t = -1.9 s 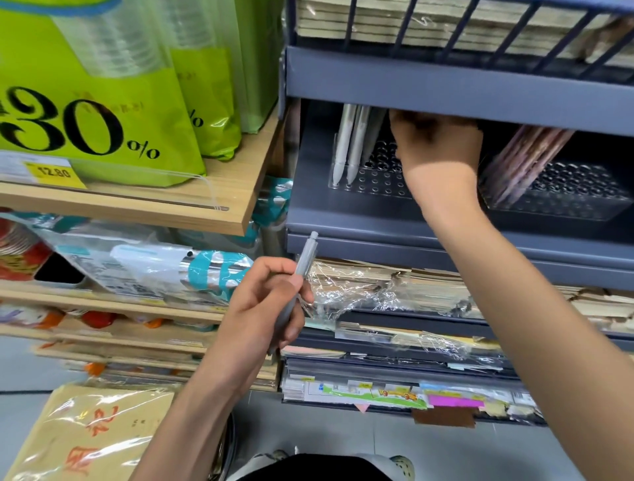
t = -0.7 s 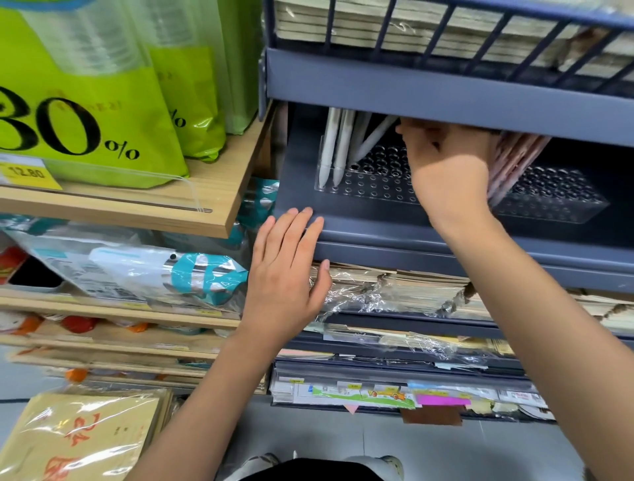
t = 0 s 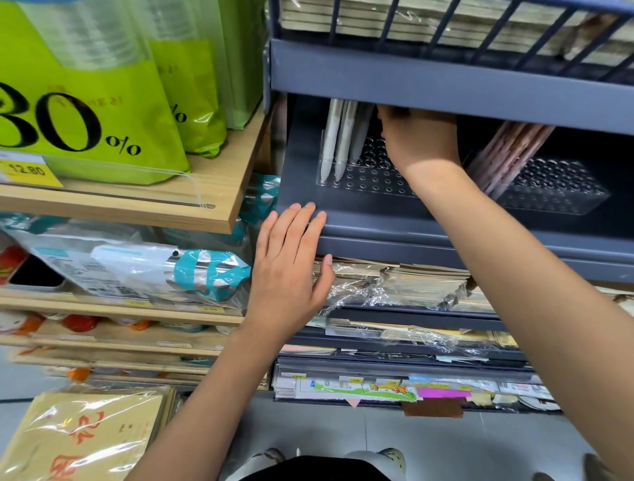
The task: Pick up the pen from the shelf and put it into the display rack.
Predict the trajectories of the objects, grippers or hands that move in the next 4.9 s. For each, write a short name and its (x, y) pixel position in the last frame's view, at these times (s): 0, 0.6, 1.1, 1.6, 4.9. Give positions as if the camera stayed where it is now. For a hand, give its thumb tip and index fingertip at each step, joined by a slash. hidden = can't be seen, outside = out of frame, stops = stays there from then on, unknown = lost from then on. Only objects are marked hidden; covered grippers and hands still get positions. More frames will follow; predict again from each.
left hand: (323, 250)/(315, 210) (327, 249)/(321, 213) (322, 338)/(337, 342) outside outside
right hand: (383, 93)/(376, 97) (395, 109)/(397, 122) (498, 333)/(485, 329) outside outside

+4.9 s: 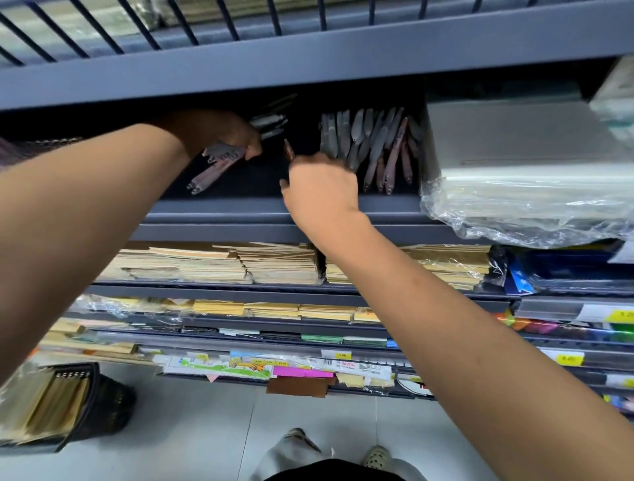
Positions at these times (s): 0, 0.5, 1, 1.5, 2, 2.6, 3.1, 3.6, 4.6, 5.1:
bunch of gray and pink pens: (236, 149) (222, 162) (179, 257) (4, 419) outside outside outside outside outside outside
pink patterned pen: (289, 152) (312, 140) (292, 216) (142, 314) outside outside outside outside (23, 138) hidden
left hand: (246, 163)/(239, 165) (235, 174)/(235, 176) (201, 291)/(216, 261) (34, 432)/(64, 398) outside outside outside outside outside outside
right hand: (294, 175)/(298, 167) (317, 162)/(333, 179) (300, 251)/(302, 261) (151, 356)/(147, 354) outside outside outside outside (5, 140)/(36, 127) outside

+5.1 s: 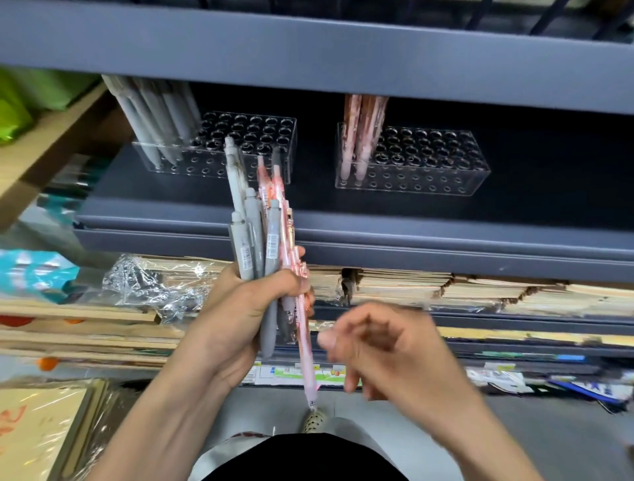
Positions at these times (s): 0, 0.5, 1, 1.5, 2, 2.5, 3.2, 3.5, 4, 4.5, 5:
bunch of gray and pink pens: (266, 253) (265, 253) (249, 254) (255, 255) (249, 253) (246, 252) (246, 246) (244, 252) (239, 259) (228, 262) (231, 265)
pink patterned pen: (302, 332) (315, 313) (356, 275) (481, 132) (389, 123) (384, 120) hidden hidden hidden hidden hidden
pink patterned pen: hidden hidden (299, 303) (301, 296) (294, 289) (290, 292) (296, 277) (318, 304) (453, 138) (393, 124) (390, 119)
left hand: (311, 293)/(311, 254) (330, 279)/(311, 282) (302, 283)/(300, 254) (307, 282)/(300, 253) (303, 280)/(294, 249) (306, 281)/(292, 252) (298, 265)/(300, 244) (297, 267)/(297, 249) (293, 277)/(288, 249) (282, 280)/(275, 251) (283, 281)/(278, 252)
right hand: (322, 341)/(332, 349) (316, 366)/(326, 363) (360, 335)/(352, 328) (443, 148)/(440, 141) (390, 115)/(384, 125) (374, 127)/(383, 133) (311, 359)/(318, 335) (332, 356)/(338, 361) (420, 161)/(427, 155) (383, 133)/(391, 140) (382, 130)/(387, 141)

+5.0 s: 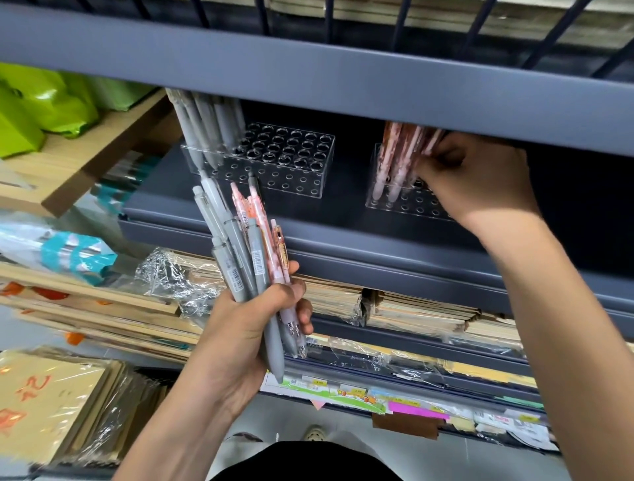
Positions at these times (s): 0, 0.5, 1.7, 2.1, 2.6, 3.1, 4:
bunch of gray and pink pens: (256, 272) (262, 272) (278, 268) (274, 270) (287, 281) (280, 286) (283, 278)
pink patterned pen: (430, 147) (431, 146) (416, 155) hidden hidden hidden hidden
pink patterned pen: hidden hidden (328, 285) (374, 252) (498, 170) (426, 161) (425, 166)
pink patterned pen: hidden hidden (319, 254) (307, 255) (325, 269) (317, 275) (338, 280)
gray pen: hidden hidden (314, 200) (298, 192) (317, 202) (310, 207) (324, 209)
left hand: (304, 295)/(303, 265) (313, 302)/(312, 272) (322, 318)/(332, 276) (314, 314)/(321, 288) (330, 336)/(331, 312) (323, 342)/(318, 320) (322, 338)/(323, 312)
right hand: (420, 155)/(425, 167) (422, 151)/(429, 161) (345, 250)/(337, 241) (410, 215)/(407, 201) (542, 155)/(572, 151) (450, 118)/(462, 104) (342, 263)/(350, 249)

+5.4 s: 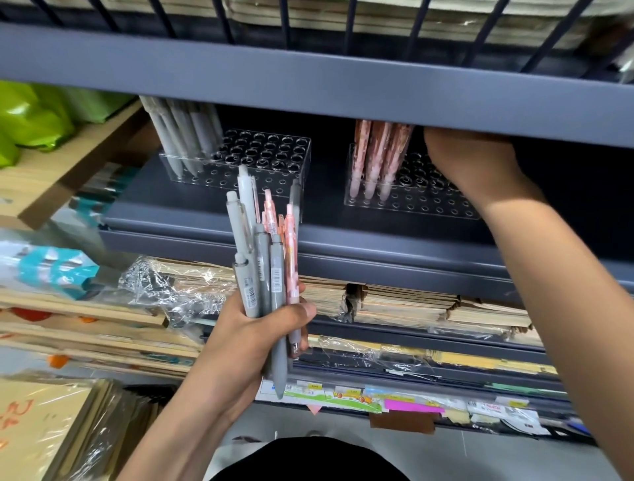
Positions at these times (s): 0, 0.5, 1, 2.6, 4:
bunch of gray and pink pens: (269, 276) (286, 277) (276, 282) (3, 269) (34, 317)
gray pen: (295, 203) (322, 211) (345, 234) (170, 127) (114, 137)
pink patterned pen: (292, 268) (310, 267) (308, 269) (25, 257) (60, 309)
left hand: (319, 321)/(309, 304) (330, 332)/(322, 308) (321, 339)/(321, 309) (27, 326)/(45, 302) (49, 391)/(58, 371)

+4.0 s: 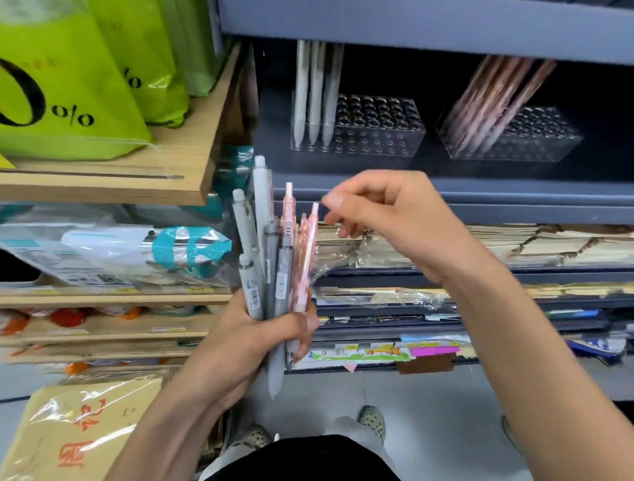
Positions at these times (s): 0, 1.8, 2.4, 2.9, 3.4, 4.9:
bunch of gray and pink pens: (274, 273) (468, 241) (503, 247) (473, 244) (460, 246) (400, 254)
pink patterned pen: (307, 260) (522, 105) (566, 98) (566, 98) (566, 98) hidden
pink patterned pen: hidden hidden (525, 220) (593, 124) (549, 101) hidden
light gray pen: hidden (456, 190) (498, 193) (457, 194) (443, 195) (390, 200)
left hand: (319, 329)/(308, 315) (509, 279)/(499, 259) (549, 282)/(532, 266) (517, 275)/(503, 257) (496, 278)/(495, 258) (446, 289)/(434, 274)
right hand: (329, 201)/(328, 208) (542, 68)/(524, 83) (525, 196)/(513, 192) outside (600, 80)/(579, 93) (546, 105)/(533, 116)

